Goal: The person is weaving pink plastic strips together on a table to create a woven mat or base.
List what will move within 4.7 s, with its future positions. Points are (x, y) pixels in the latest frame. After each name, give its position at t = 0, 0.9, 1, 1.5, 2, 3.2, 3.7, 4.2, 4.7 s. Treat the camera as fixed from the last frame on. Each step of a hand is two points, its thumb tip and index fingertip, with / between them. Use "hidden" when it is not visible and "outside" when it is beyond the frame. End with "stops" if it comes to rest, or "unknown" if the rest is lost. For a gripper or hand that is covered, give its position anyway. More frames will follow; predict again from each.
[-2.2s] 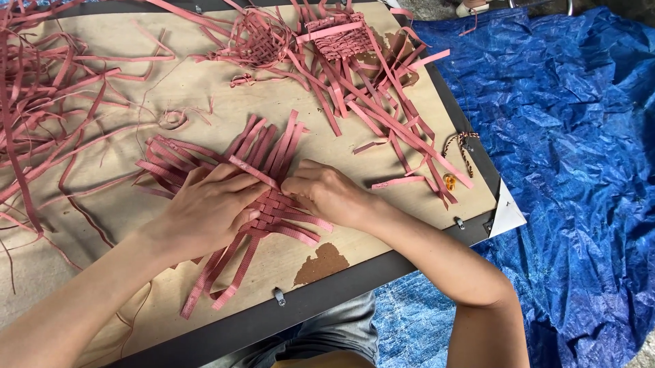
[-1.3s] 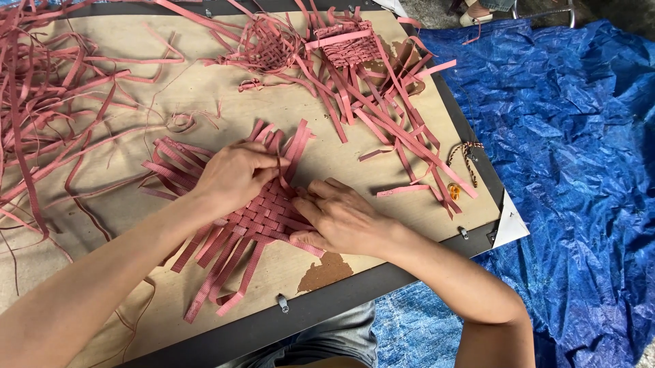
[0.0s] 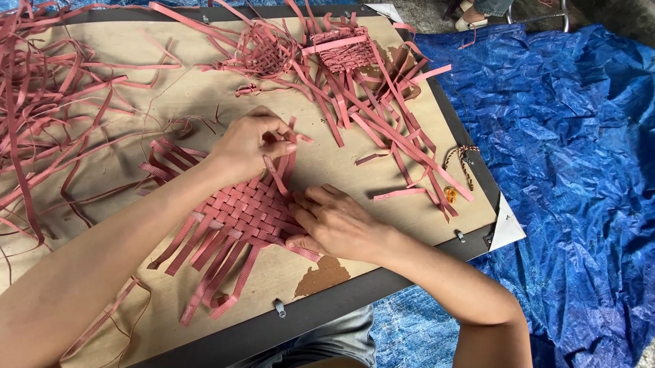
left hand: (292, 148)/(291, 139) (248, 218)/(247, 232) (264, 204)/(266, 215) (270, 194)/(280, 189) (270, 197)/(271, 195) (271, 179)/(275, 181) (272, 172)/(275, 173) (261, 173)/(273, 163) (262, 177)/(267, 170)
right hand: (289, 244)/(298, 216) (284, 243)/(292, 205) (284, 240)/(293, 205) (288, 235)/(294, 200) (295, 238)/(295, 205) (294, 239)/(295, 205) stops

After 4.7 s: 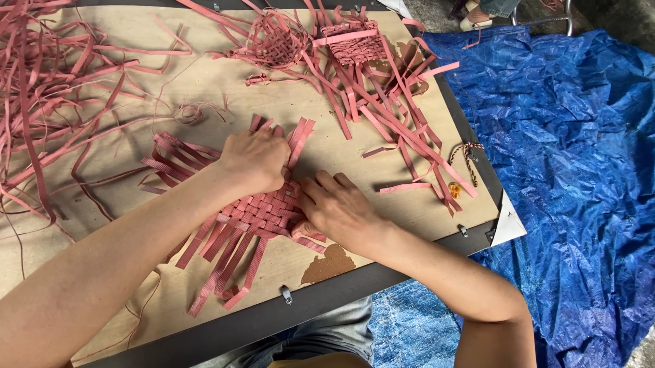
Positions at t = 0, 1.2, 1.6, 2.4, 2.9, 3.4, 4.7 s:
pink woven strip mat: (254, 199) (256, 200) (255, 202) (252, 190) (250, 187) stops
left hand: (270, 170)/(275, 163) (274, 248)/(270, 184) (273, 246)/(271, 185) (230, 236)/(247, 214) (239, 246)/(254, 238) (241, 249)/(268, 238) (256, 248)/(289, 213)
right hand: (301, 233)/(307, 200) (296, 236)/(305, 208) (294, 241)/(300, 206) (288, 242)/(311, 208) (293, 224)/(318, 218) (304, 190)/(286, 192) (323, 212)/(303, 218)

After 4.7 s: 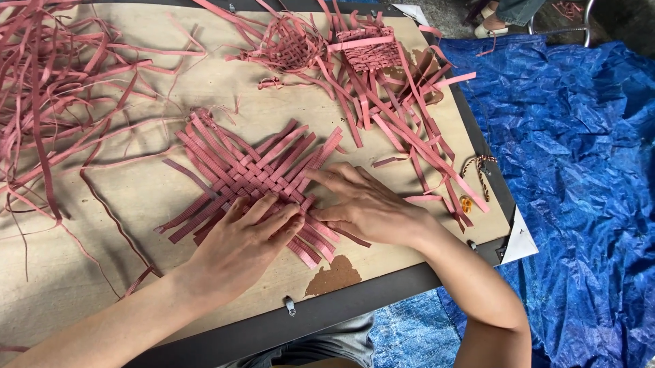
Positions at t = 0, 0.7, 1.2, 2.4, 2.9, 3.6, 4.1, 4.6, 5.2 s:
pink woven strip mat: (261, 186) (262, 187) (264, 185) (264, 195) (262, 194) (257, 196) (259, 196) (260, 197) (265, 199)
left hand: (266, 250)/(301, 217) (261, 245)/(299, 217) (252, 237)/(302, 218) (257, 227)/(239, 174) (219, 200)/(203, 193) (230, 225)/(206, 189) (232, 223)/(225, 171) (235, 223)/(230, 172) (255, 192)/(248, 167)
right hand: (334, 218)/(314, 223) (329, 210)/(303, 195) (282, 169)/(283, 165) (266, 145)/(270, 147) (258, 156)/(260, 152) (272, 177)/(264, 156) (271, 177)/(252, 157) stops

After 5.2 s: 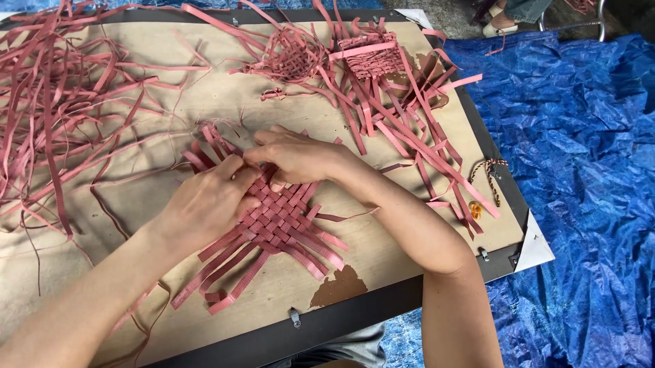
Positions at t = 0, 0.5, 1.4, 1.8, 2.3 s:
left hand: (255, 205)/(249, 181) (255, 204)/(254, 183) (256, 207)/(260, 183) (260, 207)/(263, 179) (258, 205)/(267, 180)
right hand: (273, 188)/(257, 173) (281, 185)/(266, 153) (286, 176)/(289, 185) (299, 189)/(298, 194) (307, 197)/(301, 196)

